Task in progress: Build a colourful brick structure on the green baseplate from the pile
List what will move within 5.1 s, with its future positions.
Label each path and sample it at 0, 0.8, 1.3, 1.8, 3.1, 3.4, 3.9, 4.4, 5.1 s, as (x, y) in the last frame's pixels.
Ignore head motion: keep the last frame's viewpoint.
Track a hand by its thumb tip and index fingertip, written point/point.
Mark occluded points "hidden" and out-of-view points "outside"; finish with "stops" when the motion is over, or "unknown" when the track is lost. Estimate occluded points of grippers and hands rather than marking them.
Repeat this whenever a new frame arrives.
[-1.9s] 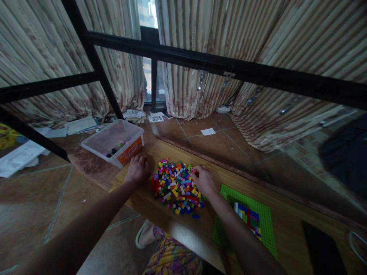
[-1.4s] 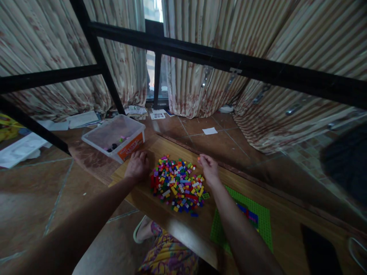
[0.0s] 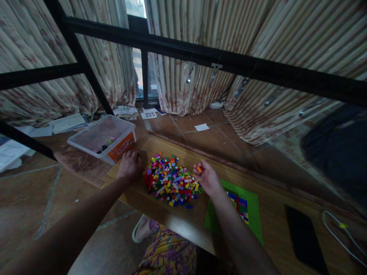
small green piece: hidden hidden hidden hidden hidden hidden (180, 171) (180, 170) (118, 130)
small pink piece: hidden hidden hidden hidden (184, 169) hidden hidden hidden (117, 137)
right hand: (201, 161)/(196, 168) (183, 170)/(183, 175) (121, 133)/(123, 137) unknown

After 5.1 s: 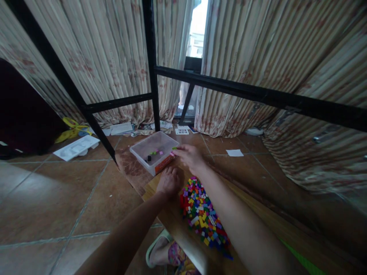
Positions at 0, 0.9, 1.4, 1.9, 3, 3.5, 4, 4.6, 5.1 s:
wide orange brick: hidden hidden hidden hidden hidden (228, 221) (236, 244) (230, 237) (229, 236)
right hand: (173, 152)/(175, 152) (247, 238)/(244, 233) (242, 233)/(238, 223) (235, 225)/(233, 222) (227, 245)/(225, 233) (230, 227)/(226, 216) (239, 250)/(230, 236) (234, 244)/(228, 231) (227, 222)/(217, 217)

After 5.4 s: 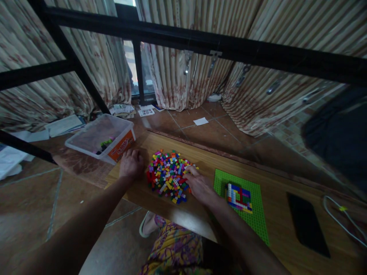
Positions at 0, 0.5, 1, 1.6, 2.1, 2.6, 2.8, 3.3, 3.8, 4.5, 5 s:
long red brick: hidden (199, 196) (245, 188) (230, 183) (233, 183) stops
left hand: (140, 156)/(140, 152) (141, 156)/(140, 152) (141, 155)/(140, 153) (216, 173)/(216, 170) (236, 181)/(234, 178) (236, 183)/(234, 180) (236, 184)/(234, 180) (234, 183)/(234, 181) (227, 187)/(225, 182) (224, 225)/(230, 202) (224, 224)/(230, 207)
right hand: (187, 180)/(183, 182) (200, 198)/(197, 198) (255, 193)/(248, 189) (240, 186)/(234, 184) (240, 186)/(234, 183) (244, 184)/(237, 188) (242, 185)/(238, 186) (240, 185)/(236, 187) (270, 202)/(258, 196) (247, 224)/(249, 209) (251, 224)/(251, 211)

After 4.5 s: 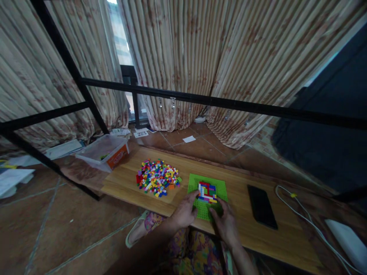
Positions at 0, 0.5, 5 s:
left hand: (195, 211)/(200, 193) (195, 210)/(199, 195) (126, 218)/(142, 215)
right hand: (212, 208)/(216, 199) (215, 208)/(218, 200) (172, 189)/(169, 187)

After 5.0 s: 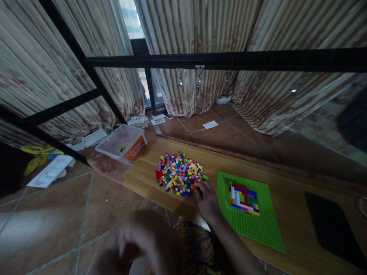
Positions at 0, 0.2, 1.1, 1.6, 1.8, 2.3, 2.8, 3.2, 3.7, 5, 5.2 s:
blue brick: hidden hidden hidden hidden hidden (193, 184) (193, 182) (193, 181) (196, 189) (197, 205) (198, 207)
left hand: (144, 258)/(166, 246) (154, 181)/(154, 184) (151, 161)/(152, 161) (151, 161)/(151, 160) (151, 161)/(151, 160) (151, 161)/(151, 160) (151, 160)/(151, 160) (151, 161)/(151, 160) (151, 161)/(151, 160) (198, 208)/(200, 216) (199, 211)/(202, 218)
right hand: (197, 189)/(193, 186) (197, 190)/(193, 185) (195, 186)/(192, 182) (174, 198)/(169, 201) (181, 191)/(176, 192) (198, 187)/(195, 186) (196, 190)/(192, 189) (195, 183)/(192, 179) (195, 190)/(193, 185) (200, 205)/(196, 207) (200, 208)/(197, 211)

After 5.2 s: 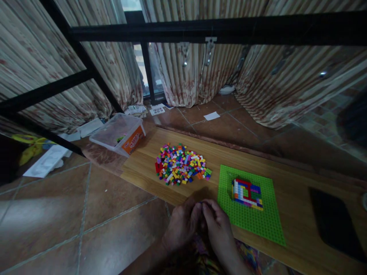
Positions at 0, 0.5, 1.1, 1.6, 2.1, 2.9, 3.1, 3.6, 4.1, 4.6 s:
small dark red brick: hidden hidden hidden hidden hidden hidden hidden (168, 149) (178, 167) (193, 194)
left hand: (202, 206)/(204, 213) (202, 201)/(205, 219) (184, 165)/(182, 168) (170, 159)/(169, 159) (163, 151)/(164, 150) (164, 151)/(166, 149) (165, 151)/(168, 148) (167, 148)/(168, 148) (200, 200)/(200, 199) (197, 196)/(194, 193)
right hand: (203, 204)/(198, 205) (202, 201)/(199, 205) (201, 196)/(200, 209) (200, 194)/(198, 194) (199, 197)/(198, 197) (200, 198)/(197, 199) (200, 197)/(197, 199) (201, 197)/(199, 199) (197, 194)/(196, 200) (204, 189)/(202, 193)

